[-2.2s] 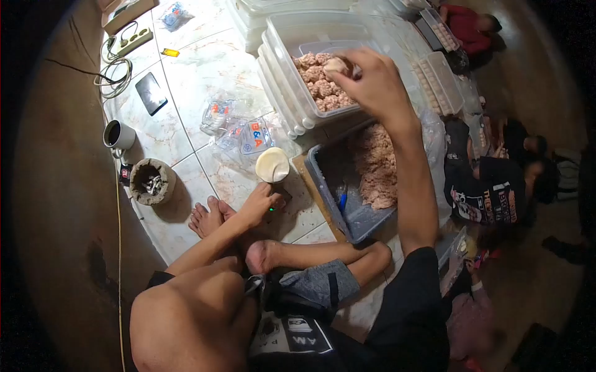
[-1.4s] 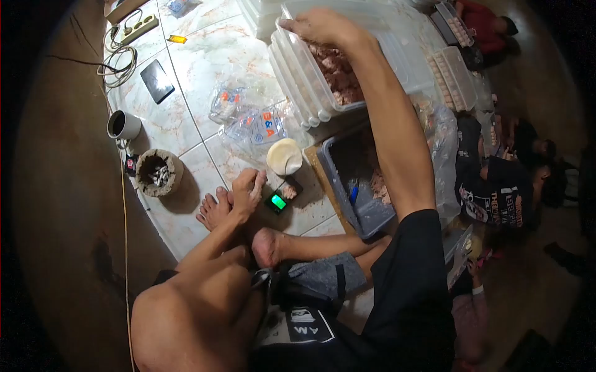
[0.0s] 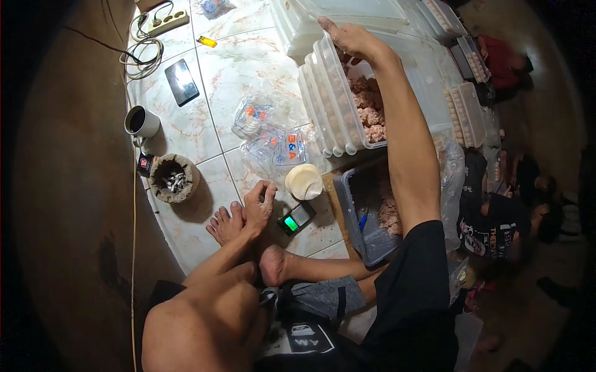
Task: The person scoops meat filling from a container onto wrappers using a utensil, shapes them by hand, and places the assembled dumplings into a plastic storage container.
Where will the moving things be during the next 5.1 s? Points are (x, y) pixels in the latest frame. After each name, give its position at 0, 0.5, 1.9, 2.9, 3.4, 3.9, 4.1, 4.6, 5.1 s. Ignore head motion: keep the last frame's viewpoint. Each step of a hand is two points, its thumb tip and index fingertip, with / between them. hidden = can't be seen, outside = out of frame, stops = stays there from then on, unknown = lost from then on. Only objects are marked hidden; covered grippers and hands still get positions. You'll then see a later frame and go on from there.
blue-handled metal fork: (363, 217) (363, 217) (379, 209) (345, 225) (352, 230) (360, 220) (383, 229) (355, 236) (363, 245)
meat dumpling in round wrapper: hidden hidden (315, 178) (324, 202) (329, 212) (342, 225) (337, 232) (334, 220) (346, 207)
left hand: (272, 184)/(271, 189) (274, 186)/(273, 190) (307, 166)/(309, 162) (307, 165)/(339, 188) (310, 173)/(338, 197) (343, 197)/(353, 207) (338, 222)/(338, 212) (341, 236)/(344, 221) (366, 237)/(358, 208)
right hand: (315, 20)/(333, 50) (387, 53)/(394, 64) (373, 222)/(372, 220) (353, 237)/(352, 227) (360, 243)/(358, 233) (350, 227)/(352, 225) (374, 236)/(368, 235) (354, 241)/(352, 234) (366, 254)/(367, 243)

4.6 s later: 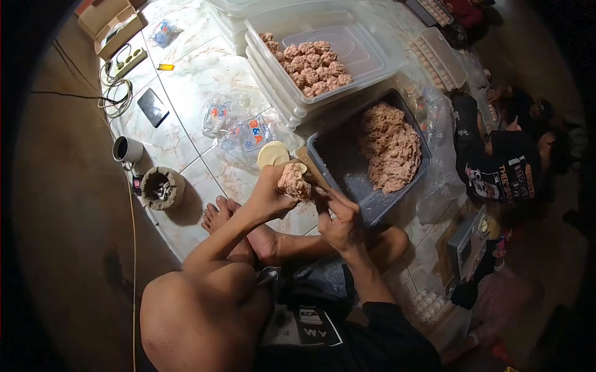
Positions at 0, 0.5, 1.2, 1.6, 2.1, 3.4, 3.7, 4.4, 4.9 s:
blue-handled metal fork: (321, 193) (329, 199) (326, 206) (324, 209) (322, 208) (335, 210) (325, 212) (338, 200) (399, 177)
meat dumpling in round wrapper: (294, 181) (287, 160) (281, 172) (281, 174) (298, 182) (305, 191) (302, 189) (300, 186) (283, 182)
left hand: (306, 196)/(305, 180) (319, 185)/(303, 157) (319, 190)/(296, 171) (316, 196)/(300, 172) (317, 192)/(305, 186) (313, 204)/(308, 195) (303, 195)/(301, 178) (301, 198)/(296, 183) (317, 196)/(296, 193)
right hand: (322, 198)/(318, 191) (337, 208)/(332, 195) (327, 216)/(325, 210) (327, 213)/(326, 209) (326, 212)/(329, 210) (345, 214)/(346, 210) (337, 216)/(337, 209) (341, 204)/(344, 201) (399, 176)/(400, 176)

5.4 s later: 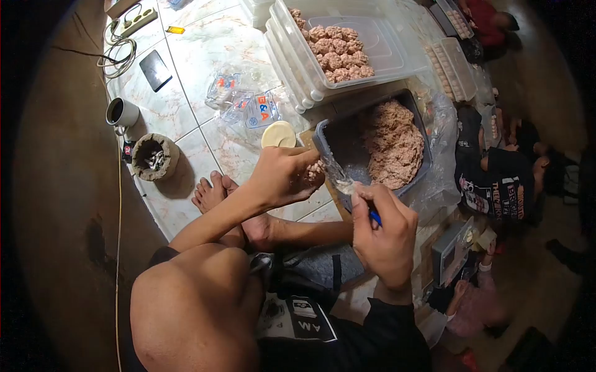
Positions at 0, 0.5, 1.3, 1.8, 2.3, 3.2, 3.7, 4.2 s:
blue-handled metal fork: (352, 190) (348, 189) hidden hidden hidden (366, 164) (340, 175) hidden
meat dumpling in round wrapper: (313, 171) (310, 172) (266, 159) (281, 175) stops
meat dumpling in round wrapper: hidden hidden hidden hidden hidden (259, 115) (296, 143) (283, 146)
left hand: (312, 177)/(313, 163) (312, 183)/(317, 164) (291, 171)/(285, 156) (279, 183)/(280, 165) (289, 166)/(285, 147) (245, 97)/(258, 96) (313, 144)/(311, 141) (275, 128)/(295, 129)
right hand: (358, 198)/(362, 191) (354, 193)/(356, 190) (381, 155)/(382, 148) (368, 164)/(369, 163) (368, 167)/(371, 166) (368, 169)/(365, 167) (348, 179)/(347, 173) (362, 151)/(364, 152)

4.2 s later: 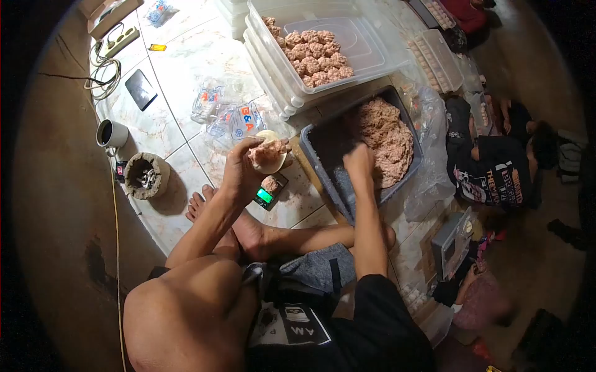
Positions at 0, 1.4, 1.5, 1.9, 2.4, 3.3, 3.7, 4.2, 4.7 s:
blue-handled metal fork: hidden (288, 173) (285, 177) (293, 170) (344, 151) (335, 174) (329, 183) (350, 182) (324, 204)
meat dumpling in round wrapper: (267, 155) (272, 159) (266, 159) (276, 160) (301, 160) (281, 158) (292, 159) (293, 169) (280, 162)
left hand: (257, 138)/(277, 137) (242, 130)/(283, 138) (233, 133)/(273, 139) (239, 132)/(281, 140) (286, 143)/(309, 148) (308, 177)/(293, 160) (314, 183)/(300, 143) (320, 181)/(302, 164) (317, 188)/(299, 168)
right hand: (350, 153)/(352, 154) (287, 178)/(290, 177) (294, 184)/(297, 181) (296, 179)/(300, 175) (325, 155)/(327, 157) (333, 186)/(331, 181) (335, 196)/(332, 187) (348, 192)/(346, 191) (321, 209)/(319, 210)

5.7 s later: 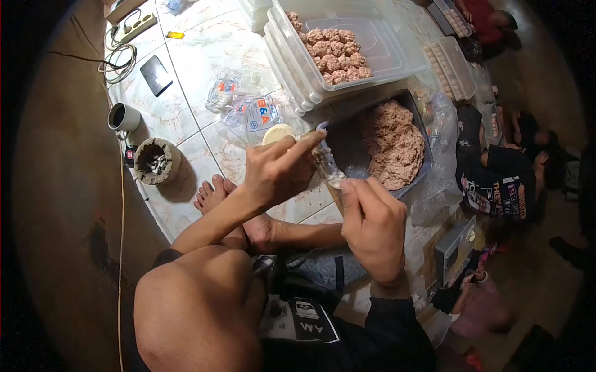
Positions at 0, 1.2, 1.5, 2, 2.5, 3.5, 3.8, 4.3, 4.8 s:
blue-handled metal fork: (333, 179) (360, 158) (356, 170) (356, 170) (356, 170) (356, 170) (356, 170) (356, 170) (354, 187)
meat dumpling in round wrapper: hidden (275, 177) (275, 177) (342, 82) (296, 4) hidden hidden hidden hidden
meat dumpling in round wrapper: (308, 163) (263, 127) (230, 176) (229, 173) (214, 153) (306, 169) hidden hidden hidden
left hand: (318, 152)/(311, 142) (291, 141)/(278, 135) (268, 154)/(242, 171) (265, 166)/(245, 169) (247, 152)/(227, 157) (276, 169)/(268, 110) (263, 145)/(276, 138) (270, 138)/(267, 138) (284, 153)/(281, 147)
right hand: (338, 194)/(336, 187) (368, 164)/(369, 167) (302, 189)/(297, 178) (326, 104)/(327, 87) outside/(292, 5) (292, 167)/(283, 139) (311, 19)/(330, 29) (288, 5)/(304, 12) (352, 165)/(362, 163)

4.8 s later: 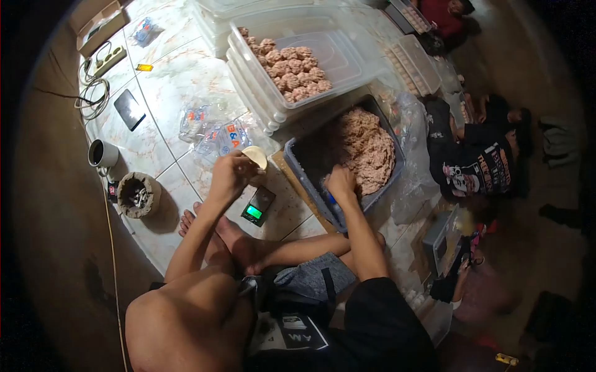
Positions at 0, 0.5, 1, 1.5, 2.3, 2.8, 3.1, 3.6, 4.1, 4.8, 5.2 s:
blue-handled metal fork: (331, 196) (340, 164) (347, 154) (358, 141) (289, 189) (296, 187) (296, 180) (307, 171) (311, 164) (314, 168) (319, 181)
meat dumpling in round wrapper: (254, 157) (213, 138) (259, 183) (241, 172) (257, 170) (261, 171) (256, 169) (255, 172) (274, 191) (284, 222) (249, 164)
left hand: (257, 174)/(253, 168) (200, 120)/(214, 116) (256, 164)/(270, 171) (229, 154)/(245, 151) (228, 146)/(267, 151) (239, 147)/(271, 153) (236, 148)/(268, 154) (232, 148)/(264, 151) (286, 194)/(288, 177) (290, 236)/(291, 221) (268, 169)/(251, 157)
right hand: (326, 176)/(335, 173) (335, 169)/(338, 171) (360, 134)/(362, 140) (364, 148)/(362, 150) (302, 196)/(306, 197) (313, 195)/(310, 197) (305, 193)/(307, 195) (304, 180)/(307, 175) (294, 177)/(297, 183) (330, 182)/(328, 176) (325, 187)/(318, 184)

